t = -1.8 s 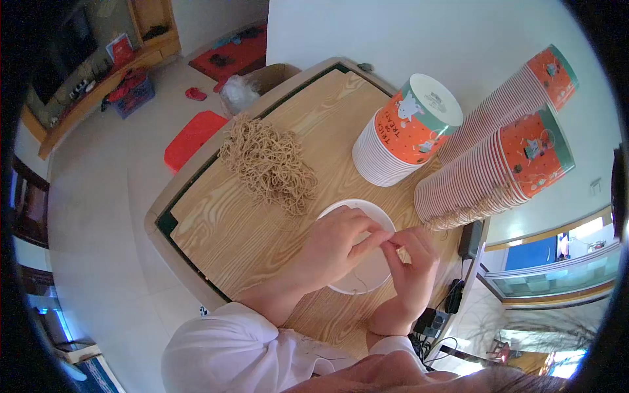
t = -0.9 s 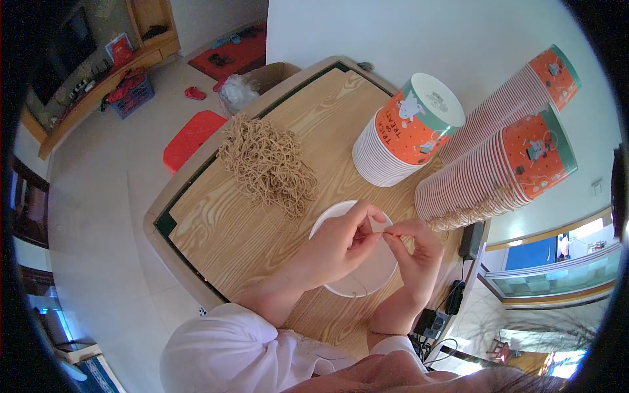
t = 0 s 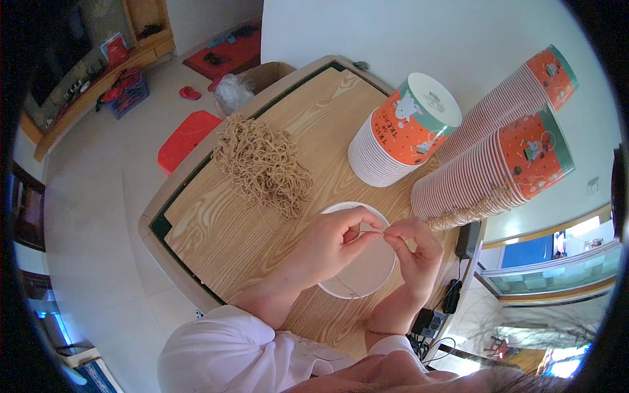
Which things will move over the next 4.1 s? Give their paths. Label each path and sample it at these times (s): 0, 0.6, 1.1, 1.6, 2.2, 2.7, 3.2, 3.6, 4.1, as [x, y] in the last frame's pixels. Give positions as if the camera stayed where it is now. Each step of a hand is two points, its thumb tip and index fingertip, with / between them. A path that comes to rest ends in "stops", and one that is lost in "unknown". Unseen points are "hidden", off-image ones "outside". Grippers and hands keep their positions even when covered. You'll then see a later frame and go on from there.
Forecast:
orange Halloween paper bucket: [357, 258] [357, 258] [357, 258] [357, 258] [357, 258] [339, 249] stops
piece of jute twine: [343, 269] [344, 274] [341, 271] [341, 272] [342, 275] [309, 274] stops
left hand: [376, 239]/[377, 231] [379, 242]/[378, 234] [375, 239]/[377, 232] [379, 238]/[380, 231] [376, 242]/[375, 234] [338, 215]/[338, 208] [352, 217]/[349, 213] [354, 212]/[351, 207] [347, 214]/[345, 208]
right hand: [385, 239]/[390, 234] [389, 234]/[393, 235] [382, 240]/[393, 230] [385, 238]/[393, 233] [381, 233]/[387, 232] [375, 228]/[376, 215] stops

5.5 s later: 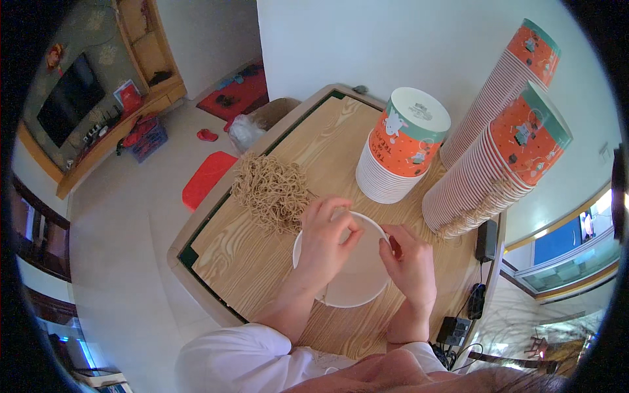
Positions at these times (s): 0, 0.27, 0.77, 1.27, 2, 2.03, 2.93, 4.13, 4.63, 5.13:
left hand: [358, 233]/[350, 231] [359, 233]/[351, 231] [359, 230]/[351, 228] [360, 231]/[357, 229] [360, 247]/[357, 242] [360, 247]/[357, 241] [362, 248]/[359, 240] [364, 243]/[355, 240] stops
right hand: [384, 242]/[383, 229] [385, 243]/[384, 229] [385, 250]/[384, 234] [396, 243]/[399, 230] [377, 252]/[383, 233] [377, 251]/[382, 233] [374, 247]/[379, 240] [383, 248]/[386, 237] stops

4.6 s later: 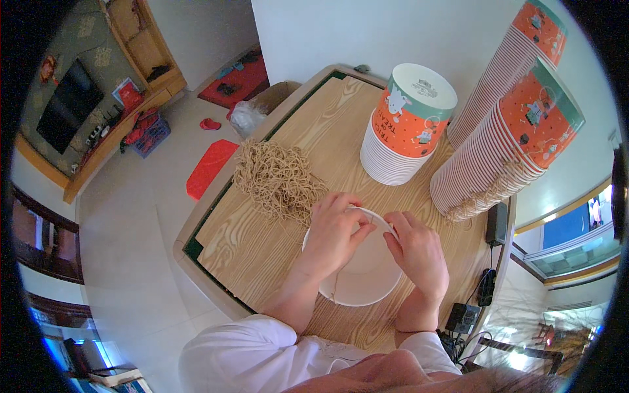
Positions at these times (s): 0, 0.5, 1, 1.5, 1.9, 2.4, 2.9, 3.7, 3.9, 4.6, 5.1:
orange Halloween paper bucket: [356, 258] [356, 259] [357, 260] [352, 253] [360, 261] [366, 294] [368, 296] [364, 291] [364, 292] [358, 294] [358, 296]
piece of jute twine: [337, 276] [337, 277] [341, 271] [338, 272] [337, 273] [363, 273] [373, 281] [370, 245] [345, 274] stops
left hand: [369, 228]/[360, 225] [371, 230]/[363, 226] [371, 226]/[364, 223] [376, 233]/[373, 224] [365, 234]/[365, 226] [369, 237]/[369, 231] [367, 247]/[373, 248] [366, 238]/[367, 234] [357, 242]/[358, 246] [355, 243]/[369, 244] [365, 250]/[366, 245]
right hand: [389, 235]/[391, 222] [389, 237]/[391, 223] [391, 233]/[391, 220] [387, 227]/[381, 217] [397, 216]/[397, 213] [382, 232]/[382, 228] [387, 229]/[387, 227] [383, 233]/[385, 230] stops

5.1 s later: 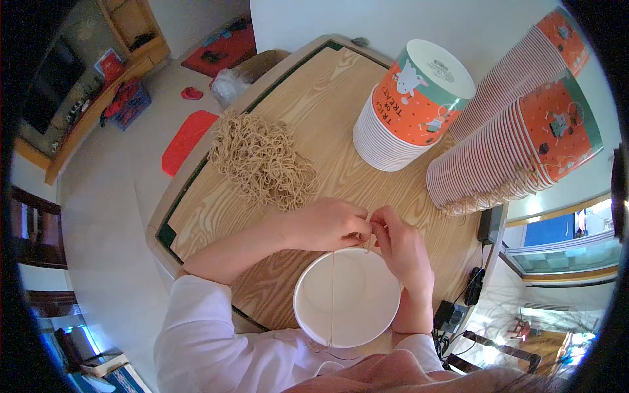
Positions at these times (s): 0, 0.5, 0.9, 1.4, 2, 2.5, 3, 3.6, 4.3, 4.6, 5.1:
orange Halloween paper bucket: [347, 297] [354, 293] [368, 291] [367, 292] [366, 291] [369, 291] [368, 287] [368, 285] [369, 289] stops
piece of jute twine: [332, 275] [359, 262] [378, 272] [376, 277] [377, 277] [378, 278] [377, 269] [388, 270] [381, 271] [379, 274] [387, 273]
left hand: [356, 245]/[358, 240] [359, 224]/[361, 235] [378, 219]/[385, 219] [382, 232]/[386, 228] [383, 232]/[386, 229] [381, 233]/[382, 228] [367, 210]/[369, 210] [376, 232]/[389, 220] [380, 233]/[384, 231] stops
right hand: [376, 225]/[378, 222] [377, 230]/[381, 224] [395, 229]/[396, 227] [391, 230]/[392, 225] [389, 225]/[389, 219] [389, 233]/[391, 224] [388, 252]/[388, 230] [391, 239]/[393, 228] [393, 233]/[393, 220] [394, 236]/[394, 226] [392, 236]/[389, 222]

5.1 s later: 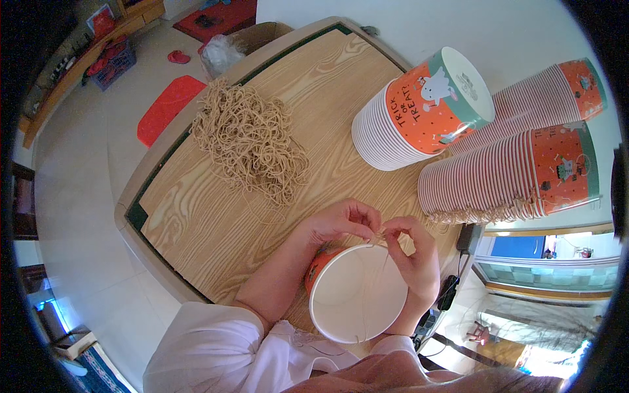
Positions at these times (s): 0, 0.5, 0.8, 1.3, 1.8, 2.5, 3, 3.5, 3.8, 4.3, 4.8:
left hand: [369, 237]/[375, 232] [372, 238]/[378, 236] [371, 241]/[374, 237] [373, 243]/[378, 238] [373, 240]/[377, 235] [374, 241]/[384, 237] [373, 239]/[375, 238] [375, 230]/[378, 229] [376, 231]/[380, 229] [375, 247]/[374, 245] [378, 239]/[377, 239]

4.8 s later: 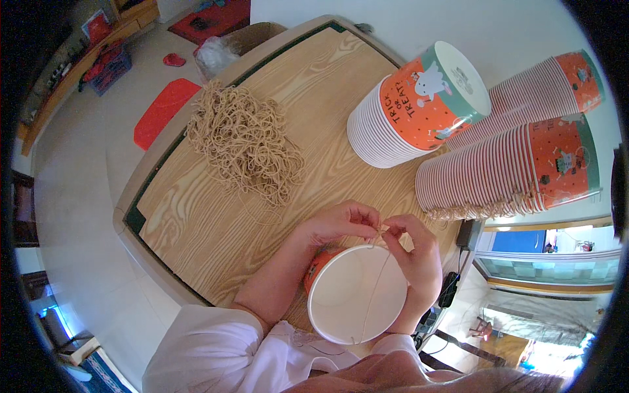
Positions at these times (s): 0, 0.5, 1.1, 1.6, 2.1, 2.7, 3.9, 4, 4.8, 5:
orange Halloween paper bucket: [356, 294] [355, 293] [355, 292] [355, 293] [353, 299] [335, 304] [595, 150] [588, 151] [567, 161] [567, 161]
piece of jute twine: [377, 280] [379, 279] [379, 278] [374, 281] [388, 282] [379, 293] hidden hidden hidden hidden
left hand: [375, 237]/[374, 237] [375, 235]/[376, 236] [376, 231]/[378, 234] [373, 234]/[375, 236] [359, 249]/[359, 246] [309, 262]/[302, 254] [578, 163]/[582, 108] [569, 165]/[575, 110] [368, 122]/[364, 123] [386, 127]/[380, 131]
right hand: [386, 238]/[388, 225] [386, 235]/[385, 226] [385, 234]/[385, 223] [386, 239]/[386, 230] [394, 246]/[397, 236] [389, 262]/[387, 250] [584, 186]/[602, 177] [578, 187]/[595, 177] [473, 135]/[488, 118] [463, 114]/[468, 101]

